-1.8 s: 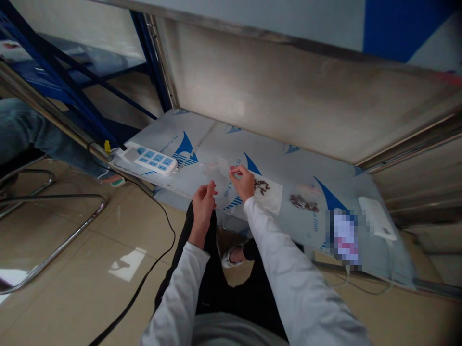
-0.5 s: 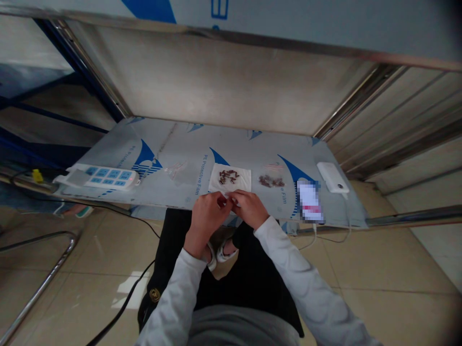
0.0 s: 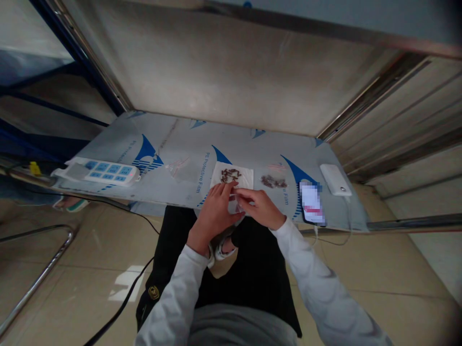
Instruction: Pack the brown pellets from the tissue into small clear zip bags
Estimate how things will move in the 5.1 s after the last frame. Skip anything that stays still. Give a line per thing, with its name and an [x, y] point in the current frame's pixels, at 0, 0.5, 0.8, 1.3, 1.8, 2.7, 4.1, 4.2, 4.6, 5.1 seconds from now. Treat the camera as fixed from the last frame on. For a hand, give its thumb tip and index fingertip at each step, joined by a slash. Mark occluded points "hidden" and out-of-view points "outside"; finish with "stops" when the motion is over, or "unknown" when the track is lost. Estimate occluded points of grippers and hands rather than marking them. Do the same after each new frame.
small clear zip bag: [235, 205] [239, 205] [233, 206] [211, 201] [211, 201] [213, 200] [202, 194] [203, 194] [205, 196] [219, 199]
pinch of brown pellets: hidden hidden hidden hidden hidden hidden [235, 180] [236, 181] [235, 183] [216, 194]
left hand: [241, 212]/[240, 186] [242, 216]/[242, 193] [236, 209]/[234, 202] [219, 201]/[215, 195] [219, 200]/[214, 195] [223, 198]/[217, 193] [215, 189]/[208, 185] [215, 189]/[208, 185] [218, 192]/[212, 187] [228, 196]/[224, 189]
right hand: [238, 199]/[227, 195] [234, 212]/[229, 200] [234, 195]/[232, 194] [224, 181]/[222, 179] [230, 178]/[226, 177] [225, 173]/[223, 170] [232, 183]/[233, 181] [234, 183]/[234, 181] [234, 183]/[232, 183] [215, 193]/[214, 192]

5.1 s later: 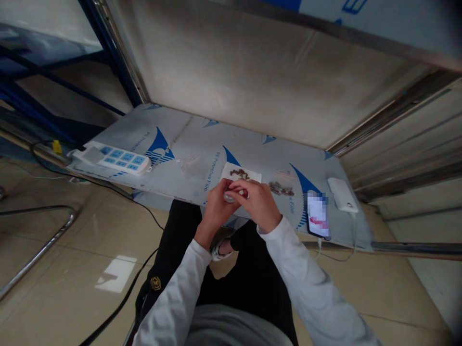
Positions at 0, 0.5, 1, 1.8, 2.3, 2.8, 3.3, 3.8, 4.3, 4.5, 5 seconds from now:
small clear zip bag: [230, 198] [234, 204] [239, 208] [245, 210] [246, 210] [246, 210] [247, 210] stops
pinch of brown pellets: [229, 193] [234, 205] [239, 217] [242, 216] [243, 215] hidden hidden hidden hidden hidden hidden
left hand: [239, 196]/[236, 189] [244, 208]/[239, 190] [241, 194]/[239, 197] [248, 199]/[247, 199] [249, 199]/[247, 199] [251, 200]/[250, 201] [251, 202]/[250, 201] [251, 201]/[251, 200] [249, 200]/[250, 199] [249, 200]/[249, 199] [254, 202]/[253, 200]
right hand: [228, 192]/[226, 191] [240, 201]/[238, 202] [247, 204]/[250, 188] [254, 204]/[253, 203] [256, 204]/[255, 203] [256, 202]/[255, 201] [257, 203]/[255, 202] [259, 204]/[257, 200] [260, 203]/[257, 200] [260, 203]/[258, 202] [256, 206]/[255, 205]

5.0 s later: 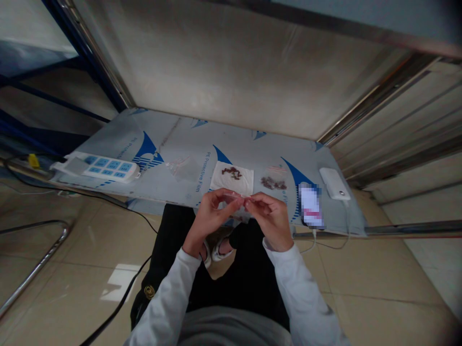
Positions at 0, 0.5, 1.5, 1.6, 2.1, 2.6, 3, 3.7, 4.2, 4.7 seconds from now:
small clear zip bag: [240, 210] [244, 207] [279, 177] [277, 178] stops
small clear zip bag: hidden hidden hidden hidden [180, 169] [183, 171] [213, 192] [230, 202] [231, 211] [216, 200]
left hand: [242, 200]/[242, 198] [244, 200]/[244, 199] [201, 178]/[208, 185] [198, 179]/[204, 184] [159, 186]/[164, 201] [176, 180]/[178, 182] [213, 183]/[215, 185] [226, 195]/[226, 196] [237, 222]/[238, 191] [231, 200]/[220, 191]
right hand: [244, 203]/[244, 203] [248, 201]/[245, 201] [283, 168]/[289, 168] [282, 168]/[289, 163] [190, 167]/[182, 161] [188, 167]/[188, 167] [216, 190]/[210, 185] [238, 200]/[227, 194] [230, 211]/[229, 203] [239, 181]/[236, 177]

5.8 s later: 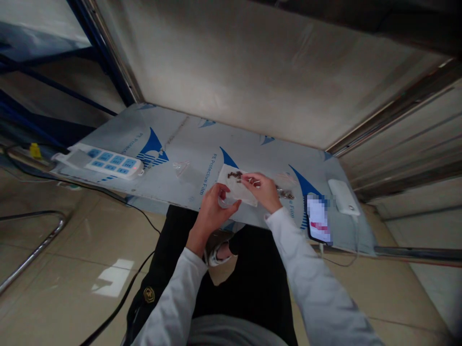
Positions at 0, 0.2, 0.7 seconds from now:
pinch of brown pellets: hidden [244, 180] [230, 191]
right hand: [242, 184]/[239, 179] [245, 181]/[242, 177] [233, 192]/[232, 188]

